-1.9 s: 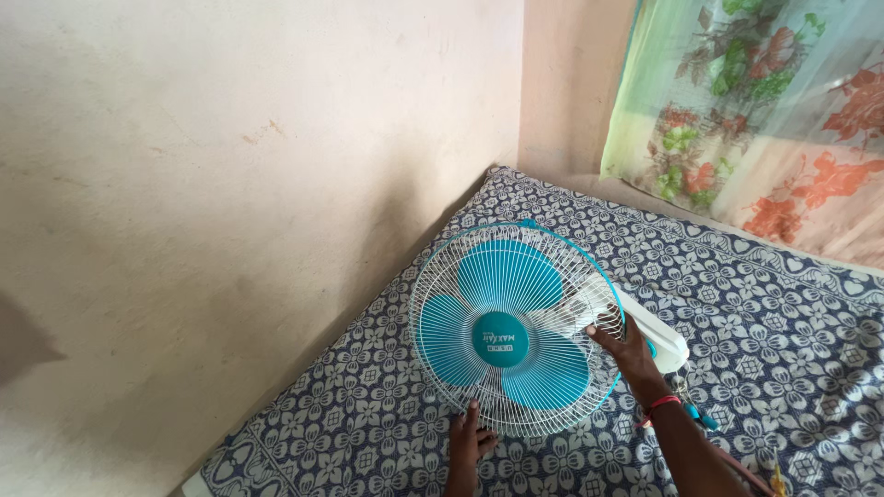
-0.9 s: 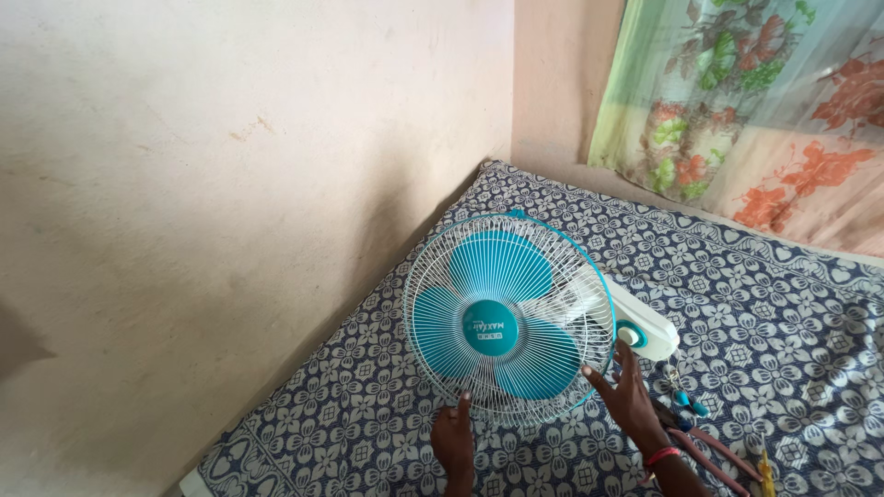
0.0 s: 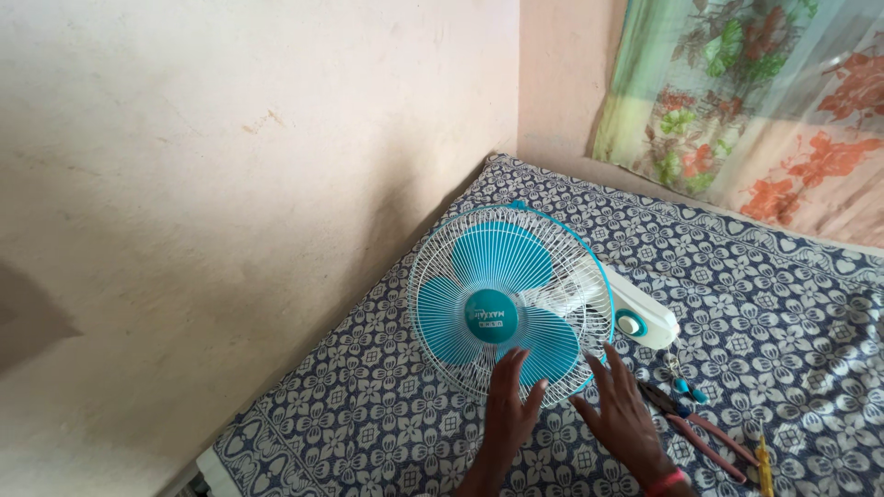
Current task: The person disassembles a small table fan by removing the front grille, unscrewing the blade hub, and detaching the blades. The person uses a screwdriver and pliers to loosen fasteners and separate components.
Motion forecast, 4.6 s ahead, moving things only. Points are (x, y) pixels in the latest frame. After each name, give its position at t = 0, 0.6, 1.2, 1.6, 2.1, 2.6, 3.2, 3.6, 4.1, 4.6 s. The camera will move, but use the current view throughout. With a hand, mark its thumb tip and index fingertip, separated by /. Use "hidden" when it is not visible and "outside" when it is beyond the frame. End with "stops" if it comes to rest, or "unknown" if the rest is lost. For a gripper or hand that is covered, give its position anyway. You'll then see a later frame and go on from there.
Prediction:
left hand: (542, 380)/(522, 351) (551, 373)/(547, 338) (547, 373)/(546, 337) (548, 361)/(538, 333) (551, 350)/(539, 321) (552, 349)/(538, 320) (552, 351)/(537, 317) (554, 353)/(539, 317) (560, 359)/(545, 321) (565, 360)/(552, 323)
right hand: (573, 399)/(593, 358) (564, 374)/(566, 334) (560, 370)/(568, 334) (558, 364)/(572, 334) (564, 352)/(579, 322) (566, 345)/(585, 312) (568, 347)/(587, 312) (574, 348)/(591, 313) (579, 357)/(596, 321) (582, 359)/(600, 324)

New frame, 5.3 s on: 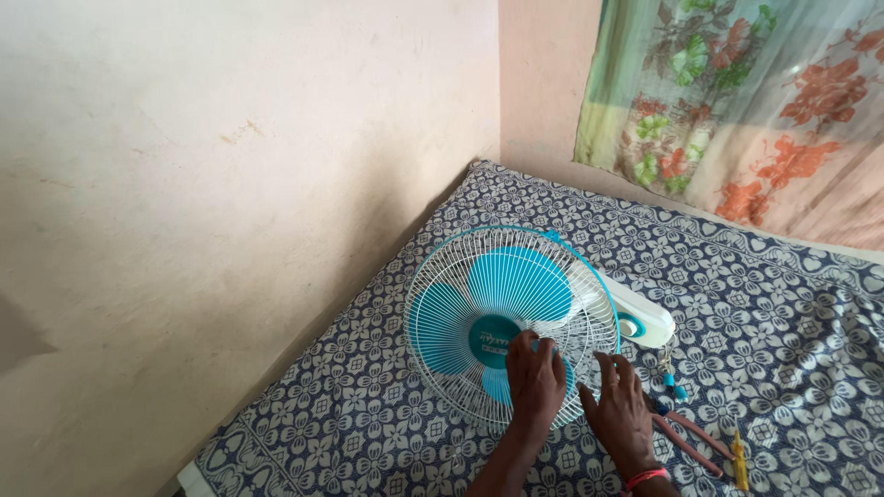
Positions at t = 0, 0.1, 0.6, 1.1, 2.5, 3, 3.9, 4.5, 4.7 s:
teal and white table fan: (515, 330) (516, 332) (514, 331) (513, 341) (512, 336) (495, 355) (476, 365) stops
yellow screwdriver: (739, 456) (739, 456) (739, 456) (739, 456) (584, 238) (554, 257) (526, 262) (502, 263) (500, 263)
left hand: (558, 353)/(550, 343) (561, 345)/(554, 338) (577, 339)/(571, 325) (679, 387)/(676, 371) (549, 240)/(551, 230) (511, 268)/(516, 262) (474, 272)/(479, 268) (456, 272)/(462, 268) (456, 274)/(461, 270)
right hand: (578, 387)/(599, 354) (577, 393)/(598, 360) (645, 371)/(650, 365) (727, 432)/(740, 435) (580, 250)/(579, 243) (556, 279)/(555, 273) (521, 289)/(514, 282) (502, 288)/(499, 280) (501, 286)/(495, 278)

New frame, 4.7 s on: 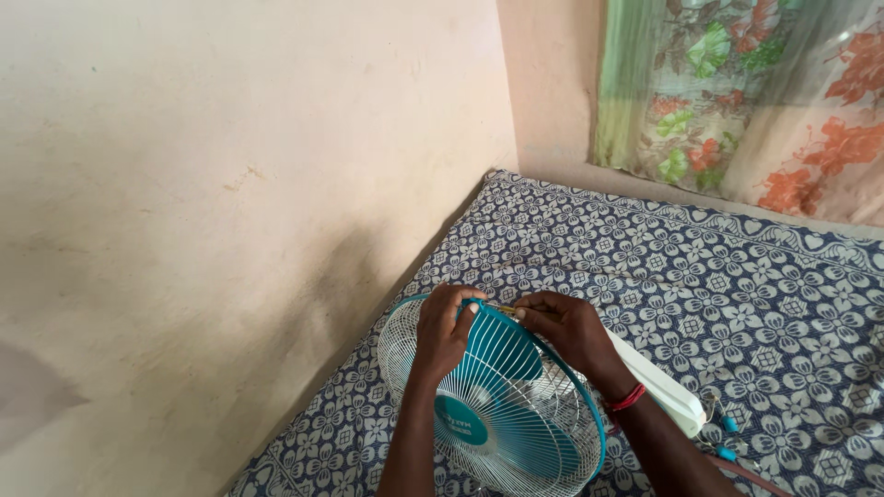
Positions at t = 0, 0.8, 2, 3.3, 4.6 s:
yellow screwdriver: (508, 309) (507, 313) (491, 318) (494, 315) (525, 320)
right hand: (521, 315)/(516, 306) (516, 322)/(511, 307) (521, 342)/(495, 313) (505, 324)/(512, 319) (539, 251)/(539, 303)

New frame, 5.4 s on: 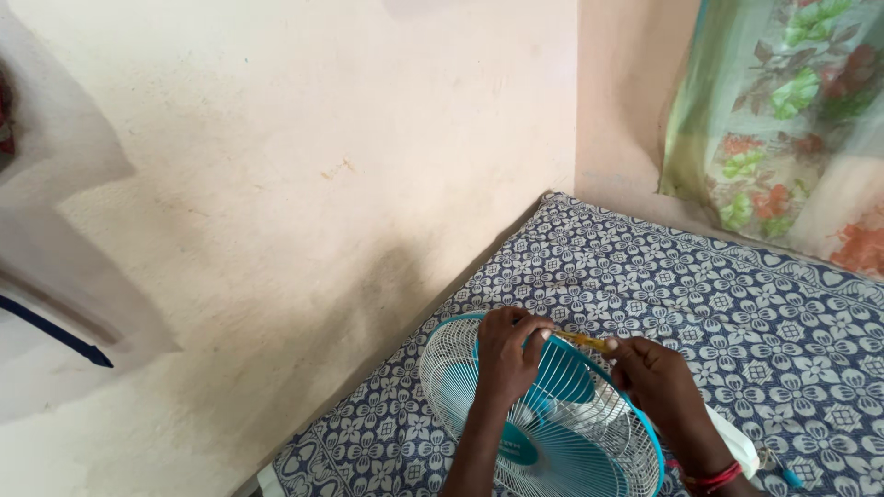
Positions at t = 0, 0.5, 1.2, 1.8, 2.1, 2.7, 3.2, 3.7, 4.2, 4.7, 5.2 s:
left hand: (548, 330)/(548, 327) (553, 332)/(550, 329) (531, 333)/(531, 305) (531, 335)/(531, 309) stops
right hand: (613, 344)/(607, 368) (600, 348)/(588, 337) (606, 337)/(602, 351) (602, 335)/(600, 351) (596, 345)/(594, 336) stops

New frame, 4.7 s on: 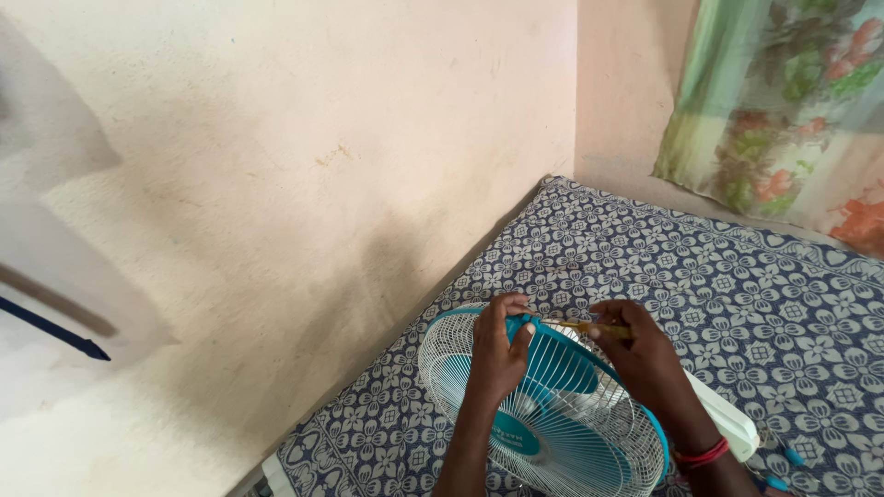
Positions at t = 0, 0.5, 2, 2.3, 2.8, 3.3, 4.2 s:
right hand: (594, 328)/(595, 313) (596, 329)/(596, 320) (587, 330)/(598, 321) (582, 334)/(577, 319) (598, 338)/(596, 330) (599, 325)/(596, 322) (588, 328)/(591, 312)

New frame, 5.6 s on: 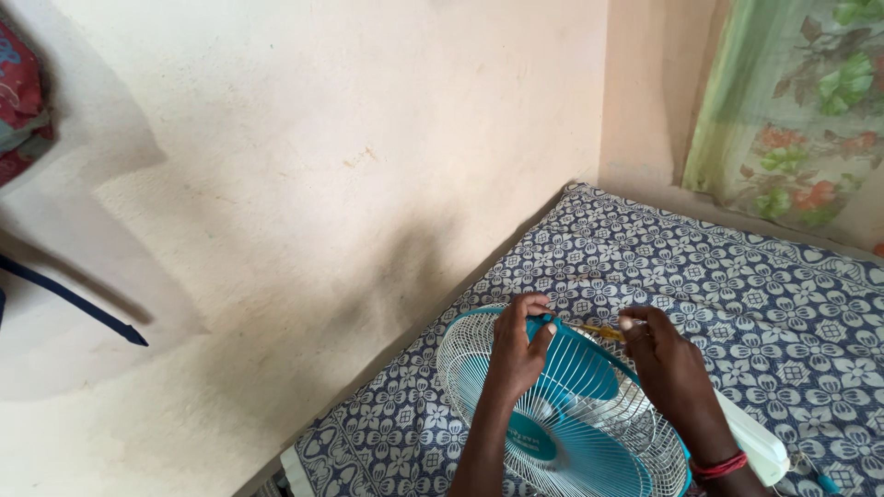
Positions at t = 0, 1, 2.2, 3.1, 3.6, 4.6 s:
right hand: (623, 322)/(627, 320) (599, 339)/(621, 306) (601, 339)/(616, 312) (615, 333)/(619, 323) (607, 341)/(606, 317) (608, 350)/(610, 337)

